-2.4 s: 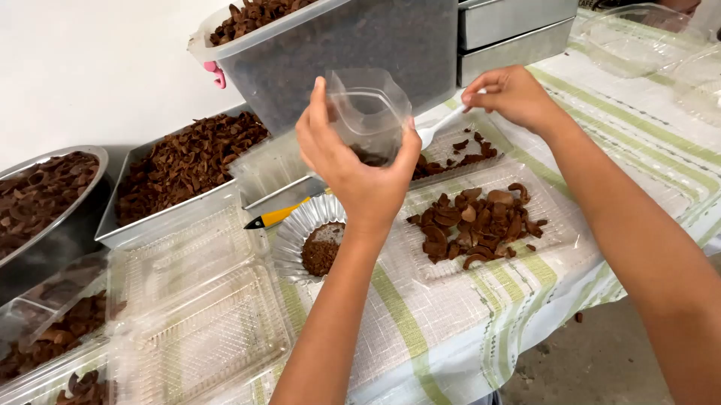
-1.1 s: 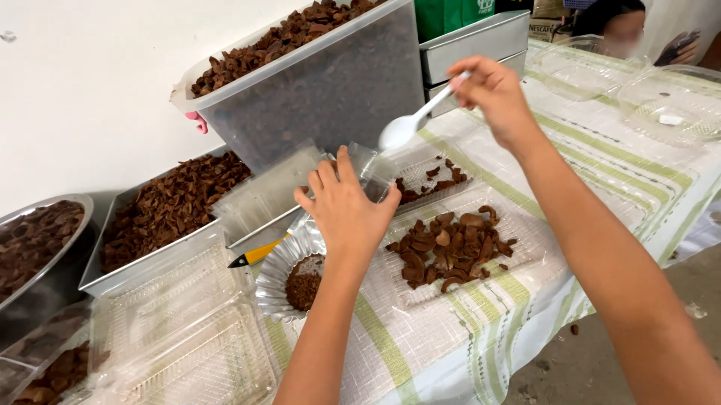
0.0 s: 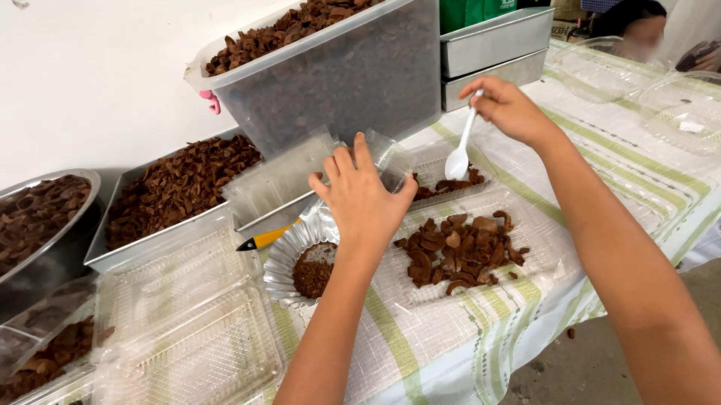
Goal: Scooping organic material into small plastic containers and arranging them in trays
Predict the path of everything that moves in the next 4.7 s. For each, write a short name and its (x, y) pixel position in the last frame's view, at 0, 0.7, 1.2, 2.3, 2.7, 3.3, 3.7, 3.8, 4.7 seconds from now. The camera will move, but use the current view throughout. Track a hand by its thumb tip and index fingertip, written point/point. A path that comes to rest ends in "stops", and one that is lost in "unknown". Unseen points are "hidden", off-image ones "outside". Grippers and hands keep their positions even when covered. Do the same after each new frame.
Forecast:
white plastic spoon: (464, 139) (436, 130) (459, 153) (438, 156) (441, 134) (454, 139) (436, 152) (440, 139) (434, 166)
left hand: (411, 175)/(359, 138) (415, 191)/(371, 147) (415, 188)/(370, 147) (418, 186)/(369, 145) (413, 190)/(365, 147) (404, 183)/(353, 142) (401, 181)/(346, 142) (396, 186)/(348, 144) (405, 184)/(353, 143)
right hand: (474, 103)/(461, 99) (458, 96)/(453, 82) (458, 120)/(450, 115) (439, 134)/(445, 130) (461, 100)/(468, 101) (464, 103)/(467, 101) (456, 120)/(453, 118) (463, 108)/(461, 107) (439, 140)/(444, 139)

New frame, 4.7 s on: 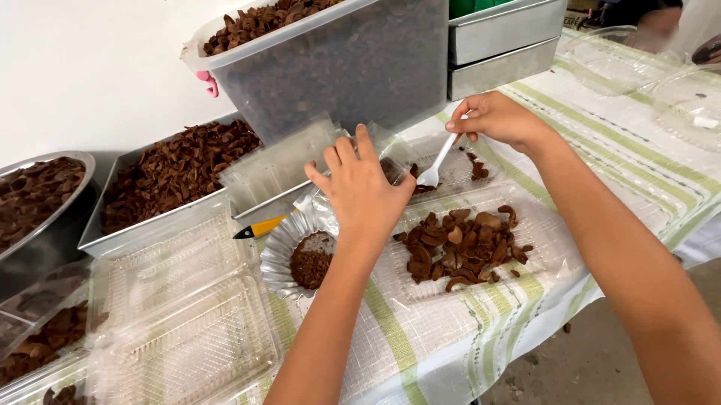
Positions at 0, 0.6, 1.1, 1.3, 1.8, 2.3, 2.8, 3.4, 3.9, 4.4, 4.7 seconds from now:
small clear plastic zip pouch: (380, 160) (381, 167) (380, 157) (378, 156) (378, 161) (375, 153) (383, 165) (380, 156) (374, 157) (366, 148) (367, 147)
white plastic spoon: (440, 156) (433, 120) (433, 143) (435, 140) (430, 115) (438, 144) (435, 116) (429, 154) (446, 121) (445, 102) (427, 147)
left hand: (411, 174)/(359, 130) (414, 182)/(365, 137) (414, 167)/(360, 127) (411, 168)/(359, 126) (412, 174)/(362, 130) (410, 166)/(357, 123) (417, 180)/(368, 135) (409, 170)/(358, 128) (399, 172)/(359, 127) (395, 159)/(341, 121) (396, 162)/(343, 121)
right hand: (446, 129)/(452, 128) (455, 88)/(464, 91) (443, 116)/(446, 116) (448, 112)/(451, 113) (460, 77)/(464, 78) (448, 115)/(448, 114) (460, 84)/(465, 82) (433, 135)/(432, 130) (466, 85)/(469, 87) (473, 73)/(476, 67) (434, 125)/(435, 126)

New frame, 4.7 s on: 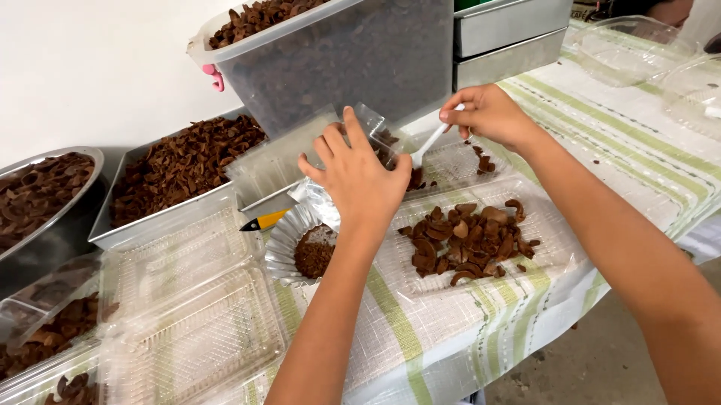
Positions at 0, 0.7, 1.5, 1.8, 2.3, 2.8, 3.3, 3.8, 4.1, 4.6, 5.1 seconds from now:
small clear plastic zip pouch: (372, 139) (376, 150) (360, 125) (363, 127) (368, 129) (373, 128) (377, 129) (383, 130) (385, 131) (379, 130) (378, 153)
white plastic spoon: (433, 139) (423, 106) (427, 128) (428, 128) (424, 148) (446, 116) (480, 133) (468, 140) (462, 139) (446, 134) (448, 116)
left hand: (401, 155)/(348, 114) (406, 164)/(359, 119) (392, 132)/(325, 86) (395, 135)/(329, 89) (400, 138)/(336, 90) (403, 141)/(338, 91) (406, 142)/(343, 94) (410, 141)/(349, 94) (412, 143)/(350, 93) (402, 138)/(344, 94) (405, 162)/(364, 129)
right hand: (440, 118)/(440, 118) (454, 80)/(454, 76) (443, 104)/(426, 96) (448, 102)/(430, 97) (436, 119)/(422, 125) (479, 81)/(470, 73) (481, 105)/(475, 84) (472, 104)/(468, 103) (473, 104)/(467, 101) (467, 109)/(458, 101) (475, 83)/(462, 73)

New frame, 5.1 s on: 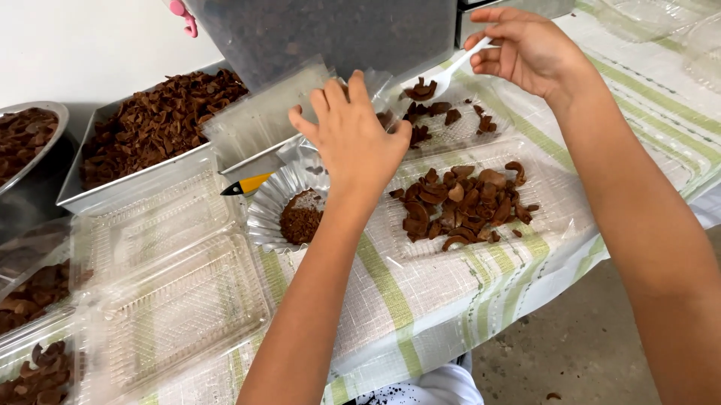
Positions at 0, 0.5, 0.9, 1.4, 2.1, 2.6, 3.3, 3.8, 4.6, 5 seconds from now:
small clear plastic zip pouch: (374, 110) (383, 112) (381, 106) (379, 105) (375, 115) (382, 109) (380, 95) (374, 110) (350, 81) (348, 81)
white plastic spoon: (452, 70) (440, 46) (474, 91) (451, 86) (458, 71) (476, 62) (442, 90) (448, 60) (432, 78) (428, 85)
left hand: (403, 121)/(358, 82) (414, 128)/(361, 84) (409, 125)/(355, 79) (407, 125)/(354, 80) (406, 134)/(354, 86) (408, 128)/(357, 80) (406, 110)/(349, 62) (404, 128)/(351, 80) (382, 84)/(313, 44) (367, 70)/(339, 52)
right hand: (485, 31)/(471, 19) (484, 2)/(476, 19) (491, 40)/(482, 48) (494, 44)/(479, 48) (500, 33)/(484, 26) outside/(506, 16) (467, 65)/(452, 67) (491, 21)/(474, 21) (448, 45)/(438, 53) (452, 41)/(438, 52)

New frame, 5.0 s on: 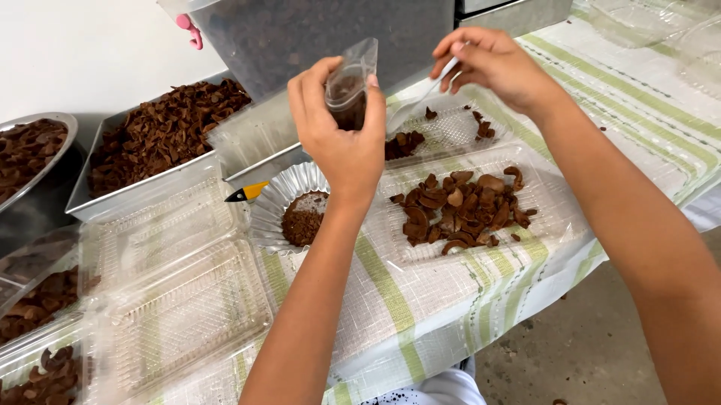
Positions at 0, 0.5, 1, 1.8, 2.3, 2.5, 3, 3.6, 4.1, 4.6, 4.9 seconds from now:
small clear plastic zip pouch: (349, 90) (356, 87) (361, 89) (385, 116) (354, 92) (356, 91) (358, 91) (360, 92) (376, 105) stops
white plastic spoon: (427, 92) (441, 97) (423, 119) (422, 70) (418, 96) (424, 86) (431, 97) (421, 125) (447, 45) (460, 67) (440, 121)
left hand: (367, 79)/(340, 63) (384, 79)/(335, 52) (385, 81)/(341, 61) (415, 128)/(364, 83) (381, 91)/(327, 61) (382, 91)/(329, 60) (384, 93)/(330, 60) (387, 92)/(334, 59) (405, 114)/(354, 72) stops
right hand: (450, 49)/(436, 60) (467, 36)/(450, 50) (436, 80)/(420, 87) (468, 24)/(449, 9) (428, 68)/(413, 71) (445, 48)/(426, 52) (461, 37)/(439, 44) (435, 81)/(418, 92) (500, 2)/(483, 3) (502, 5)/(484, 6) (445, 70)/(432, 80)

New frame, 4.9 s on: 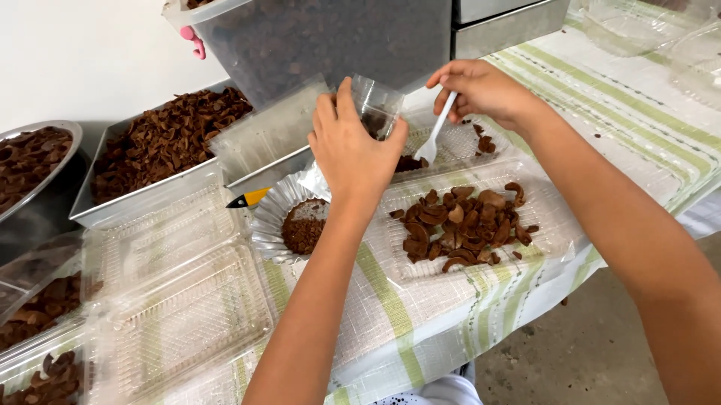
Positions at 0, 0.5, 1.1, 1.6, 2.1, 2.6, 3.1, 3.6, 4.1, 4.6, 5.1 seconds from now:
small clear plastic zip pouch: (373, 111) (373, 111) (382, 121) (388, 113) (389, 112) (387, 111) (388, 106) (380, 103) (381, 103) (374, 103) (368, 102)
white plastic spoon: (437, 128) (441, 94) (434, 58) (477, 74) (451, 90) (435, 88) (461, 131) (453, 123) (441, 128) (419, 131) (417, 136)
left hand: (399, 119)/(348, 81) (397, 121)/(347, 81) (410, 132)/(363, 89) (413, 124)/(372, 79) (412, 122)/(369, 75) (410, 120)/(368, 76) (407, 117)/(362, 72) (404, 114)/(356, 67) (404, 112)/(355, 67) (401, 107)/(349, 68) (399, 105)/(343, 66)
right hand: (441, 79)/(429, 89) (464, 48)/(447, 55) (493, 5)/(477, 12) outside/(476, 34) (434, 69)/(426, 81) (426, 91)/(436, 102) (413, 97)/(443, 108) (419, 85)/(424, 101) (408, 84)/(442, 98) (409, 98)/(413, 110) (417, 109)/(410, 117)

